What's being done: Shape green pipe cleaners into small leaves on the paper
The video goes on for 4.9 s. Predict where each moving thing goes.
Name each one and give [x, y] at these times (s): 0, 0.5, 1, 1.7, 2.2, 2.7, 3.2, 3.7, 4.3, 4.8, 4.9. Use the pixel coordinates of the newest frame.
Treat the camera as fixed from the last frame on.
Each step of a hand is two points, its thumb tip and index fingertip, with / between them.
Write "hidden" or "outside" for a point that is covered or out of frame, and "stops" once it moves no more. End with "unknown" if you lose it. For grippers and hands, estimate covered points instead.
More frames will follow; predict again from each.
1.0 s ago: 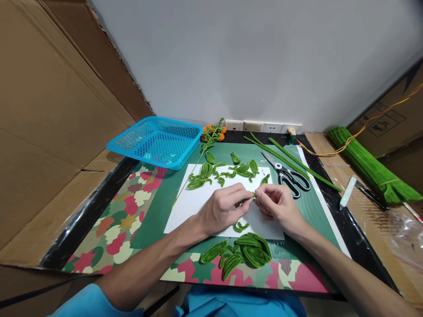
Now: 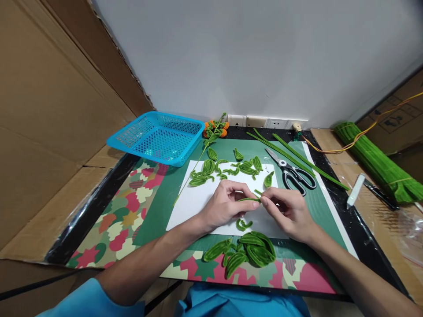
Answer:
green pipe cleaner leaf: [250, 199] [247, 198] [247, 194] [244, 191] [242, 190] [244, 191] [254, 188] [263, 185] [263, 190] [269, 187] [269, 186]
left hand: [264, 205]/[257, 206] [258, 201]/[257, 200] [263, 198]/[258, 201] [256, 190]/[258, 191] [254, 189]/[255, 190] [257, 190]/[256, 191] [261, 191]/[257, 204] [255, 186]/[253, 196] [256, 198]/[253, 208] [262, 191]/[256, 199] [262, 192]/[256, 198]
right hand: [263, 200]/[264, 211] [262, 193]/[265, 206] [266, 198]/[263, 204] [259, 185]/[262, 197] [260, 181]/[263, 196] [259, 183]/[261, 194] [267, 184]/[271, 199] [274, 179]/[278, 198] [260, 183]/[273, 202] [267, 179]/[274, 197] [265, 179]/[273, 202]

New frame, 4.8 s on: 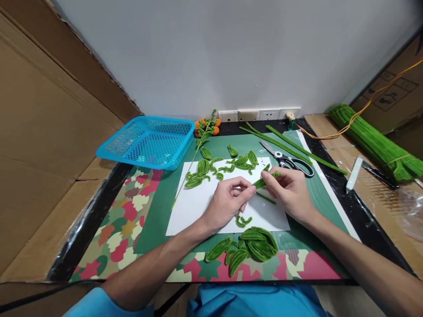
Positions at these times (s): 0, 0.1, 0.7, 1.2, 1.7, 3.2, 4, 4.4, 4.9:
green pipe cleaner leaf: [264, 181] [263, 181] [264, 184] [255, 179] [249, 182] [252, 187] [252, 186] stops
left hand: [256, 187]/[252, 195] [257, 187]/[253, 195] [257, 193]/[249, 202] [254, 185]/[251, 198] [254, 188]/[246, 192] [253, 191]/[249, 191] [254, 187]/[247, 188] [253, 187]/[248, 189] [259, 192]/[258, 201]
right hand: [260, 174]/[270, 191] [259, 175]/[269, 196] [250, 186]/[270, 207] [253, 182]/[263, 197] [248, 188]/[257, 201] [253, 193]/[255, 189] [250, 186]/[254, 184] [249, 191]/[254, 186] [251, 189]/[254, 183]

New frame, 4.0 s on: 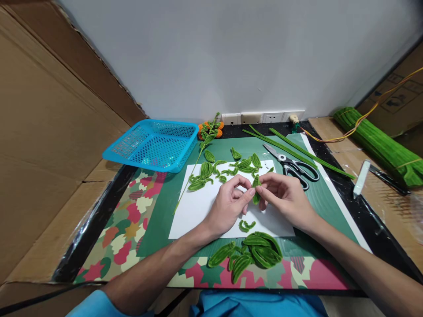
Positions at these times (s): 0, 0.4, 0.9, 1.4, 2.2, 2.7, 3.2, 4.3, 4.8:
left hand: [258, 191]/[251, 191] [258, 191]/[252, 193] [264, 196]/[262, 205] [261, 199]/[259, 207] [261, 194]/[257, 198] [259, 192]/[259, 192] [255, 193]/[254, 194] [257, 193]/[255, 190] [255, 196]/[254, 195]

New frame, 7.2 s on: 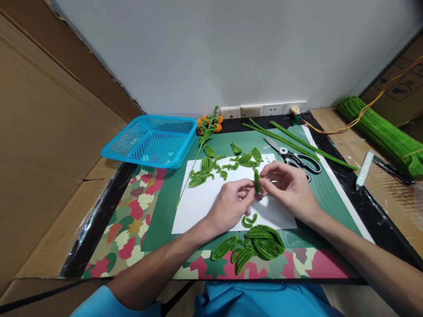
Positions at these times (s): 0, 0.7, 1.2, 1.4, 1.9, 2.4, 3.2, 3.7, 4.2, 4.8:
green pipe cleaner leaf: [257, 181] [261, 184] [265, 178] [264, 179] [264, 181] [261, 181] [256, 181] [257, 185] [260, 187] [256, 175]
left hand: [259, 190]/[260, 199] [260, 189]/[262, 198] [263, 188]/[260, 199] [263, 186]/[259, 199] [262, 188]/[254, 200] [262, 188]/[252, 201] [257, 185]/[248, 198] [256, 185]/[244, 198] [259, 189]/[244, 193] [256, 182]/[247, 192]
right hand: [257, 184]/[262, 179] [257, 182]/[259, 184] [259, 177]/[263, 181] [259, 180]/[264, 180] [257, 184]/[260, 179] [256, 182]/[254, 184] [258, 177]/[255, 187] [256, 186]/[247, 186] [255, 185]/[245, 183] [258, 179]/[253, 173]

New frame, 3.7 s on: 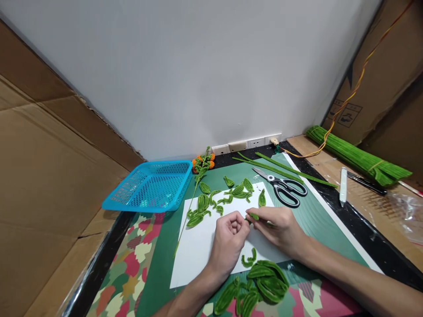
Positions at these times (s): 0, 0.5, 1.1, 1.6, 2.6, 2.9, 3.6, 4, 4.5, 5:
green pipe cleaner leaf: [254, 217] [257, 219] [251, 207] [249, 209] [249, 215] [250, 214] [250, 216] [250, 213] [252, 210] [258, 210]
left hand: [253, 217]/[245, 232] [256, 221]/[244, 227] [252, 215]/[247, 226] [249, 213]/[245, 223] [252, 216]/[248, 219] [252, 215]/[246, 220] [253, 217]/[250, 218] [250, 213]/[247, 214] [253, 214]/[251, 222] [257, 218]/[257, 232]
right hand: [254, 219]/[246, 219] [252, 217]/[243, 217] [253, 212]/[248, 206] [250, 213]/[244, 203] [247, 218]/[248, 215] [249, 215]/[251, 215] [250, 217]/[251, 215] [252, 215]/[251, 212] [258, 208]/[256, 205] [261, 207]/[256, 207]

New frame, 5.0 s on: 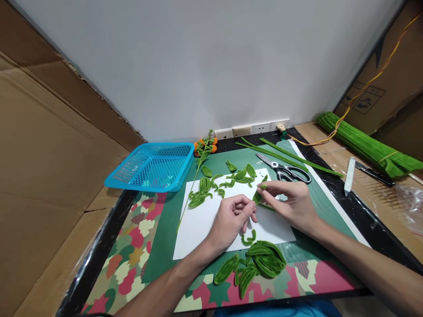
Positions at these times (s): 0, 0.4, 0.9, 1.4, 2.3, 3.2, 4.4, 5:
green pipe cleaner leaf: [258, 195] [256, 198] [255, 196] [255, 198] [254, 205] [252, 194] [256, 199] [254, 194]
left hand: [257, 202]/[255, 215] [258, 204]/[260, 218] [256, 203]/[258, 219] [257, 206]/[257, 221] [257, 211]/[251, 230] [249, 198]/[249, 200] [264, 211]/[258, 214] [262, 206]/[258, 210]
right hand: [262, 192]/[257, 191] [262, 197]/[256, 197] [255, 195]/[254, 196] [257, 199]/[251, 196] [258, 205]/[251, 202] [259, 194]/[257, 191] [261, 190]/[252, 191] [261, 186]/[258, 185]

